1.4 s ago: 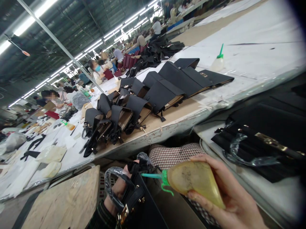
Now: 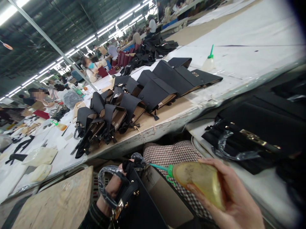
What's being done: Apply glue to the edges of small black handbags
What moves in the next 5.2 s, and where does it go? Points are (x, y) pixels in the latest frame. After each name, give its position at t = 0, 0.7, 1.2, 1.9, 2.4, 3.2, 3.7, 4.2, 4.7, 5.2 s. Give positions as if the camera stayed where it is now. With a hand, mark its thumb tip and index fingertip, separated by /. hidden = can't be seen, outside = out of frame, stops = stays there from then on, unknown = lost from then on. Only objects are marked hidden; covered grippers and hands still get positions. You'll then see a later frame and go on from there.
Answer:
yellow glue bottle with green nozzle: (197, 180) (198, 161) (193, 159) (200, 181) (205, 179) (186, 159) (186, 164) (190, 164) (189, 173) (191, 171)
small black handbag with gold clasp: (141, 202) (151, 195) (152, 196) (152, 198) (150, 198) (144, 187) (144, 185) (145, 187) (145, 190) (146, 189)
left hand: (133, 165)/(137, 162) (154, 161)/(156, 157) (153, 162)/(157, 159) (156, 163)/(157, 160) (151, 168)/(152, 162) (142, 183)/(147, 189) (142, 182)/(147, 189) (144, 190)/(144, 200) (144, 201)/(150, 211) (144, 199)/(149, 208)
right hand: (193, 187)/(201, 162) (193, 161)/(197, 150) (187, 160)/(190, 148) (194, 182)/(192, 168) (199, 172)/(199, 171) (181, 159)/(187, 149) (181, 163)/(185, 155) (186, 162)/(190, 156) (184, 168)/(187, 166) (187, 168)/(190, 163)

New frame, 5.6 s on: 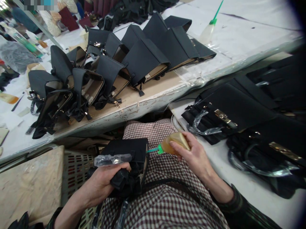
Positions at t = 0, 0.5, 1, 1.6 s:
yellow glue bottle with green nozzle: (174, 144) (170, 151) (175, 164) (177, 163)
right hand: (170, 142)/(174, 136) (167, 146)/(167, 146) (174, 158)/(170, 158) (175, 158)/(174, 154)

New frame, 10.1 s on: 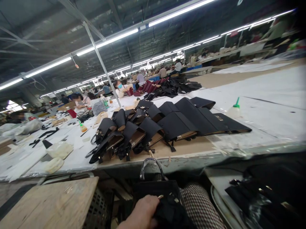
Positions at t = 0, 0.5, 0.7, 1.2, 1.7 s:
small black handbag with gold clasp: (158, 204) outside outside outside outside
left hand: (157, 225)/(163, 209) (155, 206)/(156, 197) (171, 214)/(162, 190) (174, 224)/(187, 207) (155, 211)/(161, 209)

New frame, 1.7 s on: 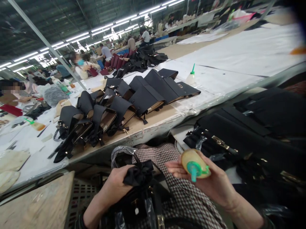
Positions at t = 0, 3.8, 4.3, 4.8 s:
yellow glue bottle with green nozzle: (194, 164) (180, 181) (175, 178) (191, 174)
small black handbag with gold clasp: (136, 198) hidden hidden (127, 210)
right hand: (196, 152)/(176, 161) (176, 183)/(180, 163) (171, 181)/(178, 162) (186, 175)/(189, 157)

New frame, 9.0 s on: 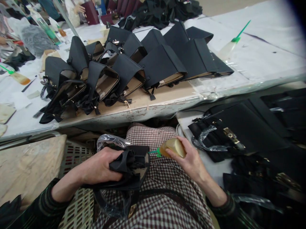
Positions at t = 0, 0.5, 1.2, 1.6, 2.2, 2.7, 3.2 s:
yellow glue bottle with green nozzle: (172, 149) (175, 153) (175, 158) (176, 162) (187, 181) (186, 176) (187, 181)
small black handbag with gold clasp: (122, 170) (123, 173) (124, 173) (126, 173) (129, 172) stops
left hand: (116, 172)/(121, 169) (114, 180)/(119, 176) (120, 184)/(124, 180) (126, 185)/(131, 180) (124, 178)/(131, 176) (124, 184)/(129, 180) (126, 182)/(129, 179)
right hand: (167, 149)/(172, 140) (172, 152)/(176, 144) (173, 151)/(175, 151) (172, 155)/(172, 156) (186, 176)/(180, 169) (184, 170)/(182, 164) (184, 175)/(180, 169)

